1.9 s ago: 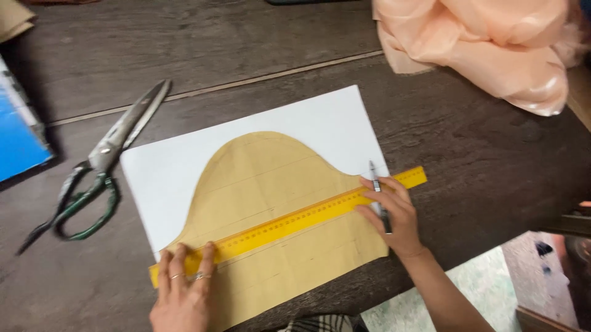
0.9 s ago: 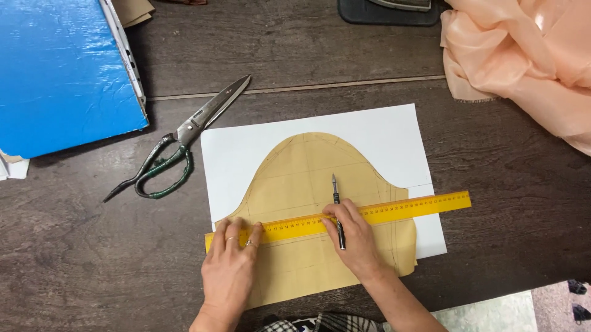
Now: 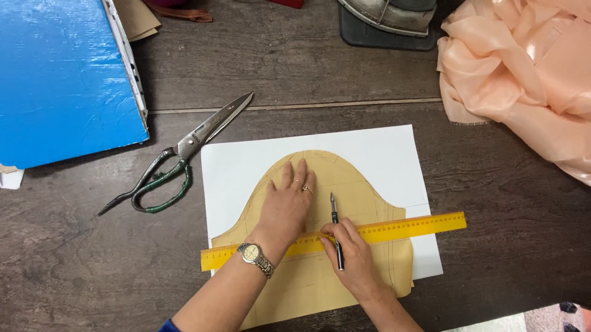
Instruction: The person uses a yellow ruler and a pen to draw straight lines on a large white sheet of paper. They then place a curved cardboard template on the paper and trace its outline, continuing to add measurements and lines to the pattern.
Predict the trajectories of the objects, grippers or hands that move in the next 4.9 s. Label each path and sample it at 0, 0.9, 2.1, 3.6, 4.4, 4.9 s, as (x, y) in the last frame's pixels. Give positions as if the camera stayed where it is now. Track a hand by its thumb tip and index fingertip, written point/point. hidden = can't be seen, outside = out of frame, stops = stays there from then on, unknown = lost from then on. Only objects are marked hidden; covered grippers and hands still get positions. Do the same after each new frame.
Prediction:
black pen: (336, 231) (339, 143) (338, 146) (338, 143) (348, 254) (342, 256)
left hand: (296, 218)/(310, 171) (291, 218)/(311, 178) (296, 209)/(310, 180) (297, 207)/(311, 179) (294, 204)/(310, 174) (298, 218)/(309, 171)
right hand: (322, 238)/(322, 233) (322, 147)/(321, 143) (320, 150)/(321, 147) (321, 144)/(320, 141) (337, 254)/(329, 237) (351, 259)/(329, 238)

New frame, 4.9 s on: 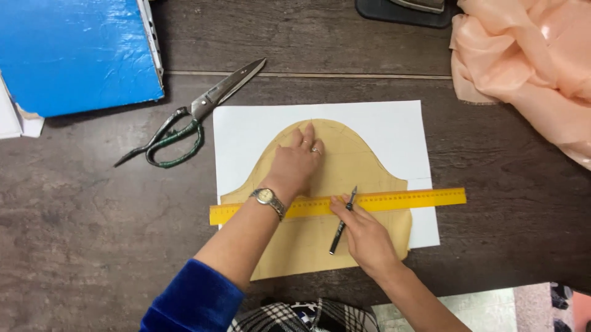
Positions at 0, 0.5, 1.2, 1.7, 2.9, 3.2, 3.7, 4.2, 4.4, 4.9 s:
black pen: (344, 220) (340, 220) (339, 221) (270, 153) (209, 186) (209, 185) (210, 175) (211, 184) (211, 185) (212, 175)
left hand: (303, 184)/(317, 139) (269, 222)/(260, 210) (287, 211)/(238, 207) (288, 211)/(240, 198) (284, 209)/(259, 209) (284, 211)/(257, 211) (284, 212)/(251, 208) (285, 211)/(257, 211) (285, 211)/(258, 211) (283, 213)/(244, 205)
right hand: (351, 224)/(332, 203) (349, 224)/(333, 212) (350, 226)/(334, 211) (252, 166)/(246, 166) (209, 202)/(211, 199) (209, 200)/(211, 199) (210, 192)/(210, 190) (211, 202)/(212, 200) (211, 202)/(211, 200) (211, 190)/(211, 188)

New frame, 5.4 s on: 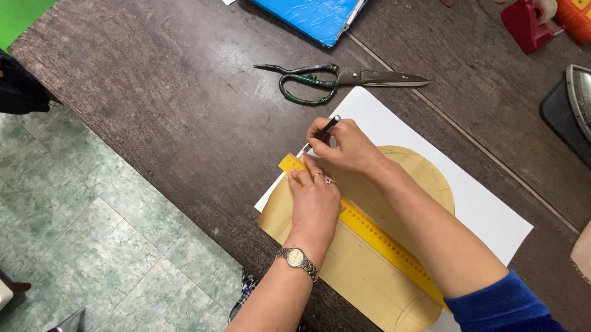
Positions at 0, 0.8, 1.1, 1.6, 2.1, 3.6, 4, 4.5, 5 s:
black pen: (322, 133) (320, 135) (323, 132) (339, 142) (337, 146) (335, 144) (336, 144) (347, 144) (361, 142)
left hand: (339, 208)/(317, 175) (339, 208)/(319, 183) (339, 208)/(317, 175) (340, 206)/(317, 168) (340, 206)/(316, 166) (339, 208)/(324, 169) (339, 208)/(324, 170) stops
right hand: (310, 142)/(311, 142) (306, 146)/(308, 145) (310, 140)/(311, 139) (325, 147)/(321, 143) (326, 148)/(318, 145) (325, 148)/(318, 145) (324, 149)/(318, 146) (336, 150)/(330, 148) (347, 149)/(345, 147)

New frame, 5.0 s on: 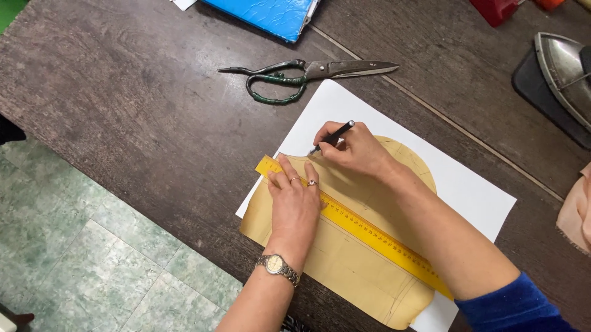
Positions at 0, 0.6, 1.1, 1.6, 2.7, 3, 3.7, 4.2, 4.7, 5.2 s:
black pen: (332, 137) (318, 140) (347, 134) (363, 134) (338, 144) (355, 140) (343, 141) (343, 143) (373, 136) (386, 175)
left hand: (322, 204)/(305, 167) (318, 202)/(309, 178) (307, 188)/(328, 162) (306, 190)/(333, 157) (311, 184)/(316, 174) (314, 194)/(318, 161) (310, 189)/(314, 161) (309, 187)/(313, 161) (305, 190)/(313, 161) (306, 192)/(313, 161)
right hand: (319, 147)/(317, 144) (306, 150)/(304, 147) (333, 144)/(331, 140) (347, 141)/(344, 135) (326, 152)/(322, 148) (339, 141)/(326, 132) (330, 146)/(322, 147) (329, 149)/(324, 149) (355, 141)/(347, 138) (368, 182)/(367, 162)

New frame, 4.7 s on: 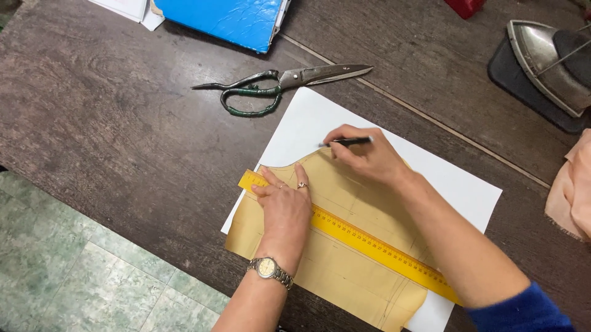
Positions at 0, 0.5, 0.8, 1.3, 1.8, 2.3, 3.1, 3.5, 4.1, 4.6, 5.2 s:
black pen: (347, 142) (366, 179) (367, 207) (367, 256) (368, 257) (396, 242) (335, 134) (317, 146) (317, 147) (347, 134) (363, 131)
left hand: (287, 201)/(294, 170) (288, 202)/(294, 170) (285, 203)/(293, 169) (295, 196)/(301, 168) (322, 207)/(348, 166) (323, 199)/(349, 166) (326, 201)/(349, 175) (332, 197)/(341, 182) (330, 198)/(340, 185) (327, 203)/(351, 175) (332, 202)/(350, 176)
right hand: (330, 148)/(322, 145) (349, 187)/(346, 167) (352, 211)/(345, 194) (356, 255)/(354, 244) (360, 253)/(353, 247) (384, 239)/(373, 224) (322, 140)/(319, 135) (309, 152)/(306, 148) (310, 154)/(305, 151) (338, 142)/(336, 139) (353, 138)/(351, 135)

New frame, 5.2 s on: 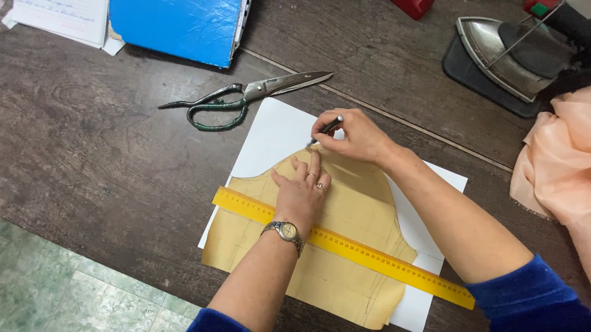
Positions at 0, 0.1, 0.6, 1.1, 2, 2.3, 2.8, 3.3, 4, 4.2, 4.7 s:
black pen: (325, 131) (330, 130) (350, 130) (370, 161) (356, 187) (355, 187) (390, 167) (335, 133) (336, 136) (360, 135) (379, 141)
left hand: (305, 202)/(321, 175) (304, 200)/(320, 176) (310, 199)/(319, 182) (308, 202)/(321, 183) (315, 209)/(323, 173) (319, 199)/(343, 171) (312, 194)/(347, 172) (325, 194)/(338, 191) (329, 189)/(340, 191) (323, 190)/(354, 176) (318, 189)/(358, 174)
right hand: (317, 138)/(314, 135) (321, 137)/(318, 135) (342, 135)/(339, 134) (359, 160)/(349, 151) (336, 202)/(340, 180) (337, 204)/(340, 180) (380, 165)/(372, 153) (323, 135)/(321, 133) (326, 137)/(323, 140) (349, 135)/(346, 136) (368, 139)/(368, 140)

